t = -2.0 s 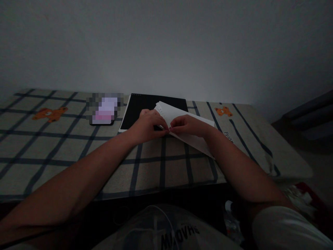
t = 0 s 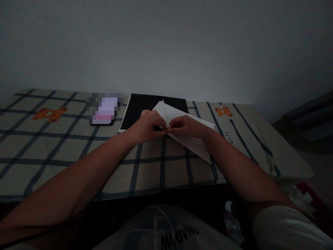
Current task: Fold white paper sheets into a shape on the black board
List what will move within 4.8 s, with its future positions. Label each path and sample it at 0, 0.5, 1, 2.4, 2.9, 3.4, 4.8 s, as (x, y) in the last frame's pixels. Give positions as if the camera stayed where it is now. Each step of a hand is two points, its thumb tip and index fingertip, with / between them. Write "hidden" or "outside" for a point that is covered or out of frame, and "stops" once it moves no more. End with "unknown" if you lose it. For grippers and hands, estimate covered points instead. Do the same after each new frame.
white paper sheet with perforated edge: (181, 126) (180, 127) (180, 126) (179, 125) (179, 125) (176, 123) (169, 106)
left hand: (167, 132)/(166, 132) (167, 133)/(166, 132) (166, 132)/(166, 132) (167, 132)/(166, 131) (166, 133)/(165, 131) (165, 131)/(165, 130) (167, 118)/(160, 104)
right hand: (169, 133)/(170, 132) (169, 134)/(169, 133) (168, 133)/(169, 133) (169, 132)/(170, 132) (170, 133)/(170, 133) (170, 132)/(169, 131) (169, 119)/(168, 118)

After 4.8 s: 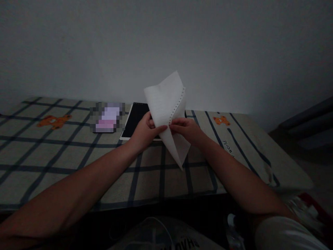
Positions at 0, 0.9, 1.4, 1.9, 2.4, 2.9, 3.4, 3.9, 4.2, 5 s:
white paper sheet with perforated edge: (170, 115) (174, 130) (176, 130) (171, 133) (170, 132) (169, 130) (170, 130) (169, 130) (169, 130) (168, 127)
left hand: (168, 127)/(161, 113) (167, 131)/(170, 125) (164, 134)/(163, 132) (161, 136)/(161, 136) (161, 137)/(162, 136) (161, 137)/(161, 137) (162, 137)/(162, 137) (162, 136)/(160, 136) stops
right hand: (169, 127)/(168, 126) (169, 130)/(167, 130) (166, 133)/(165, 133) (162, 135)/(160, 136) (162, 135)/(161, 135) (161, 135)/(161, 136) (161, 136)/(161, 137) (164, 136)/(163, 136) stops

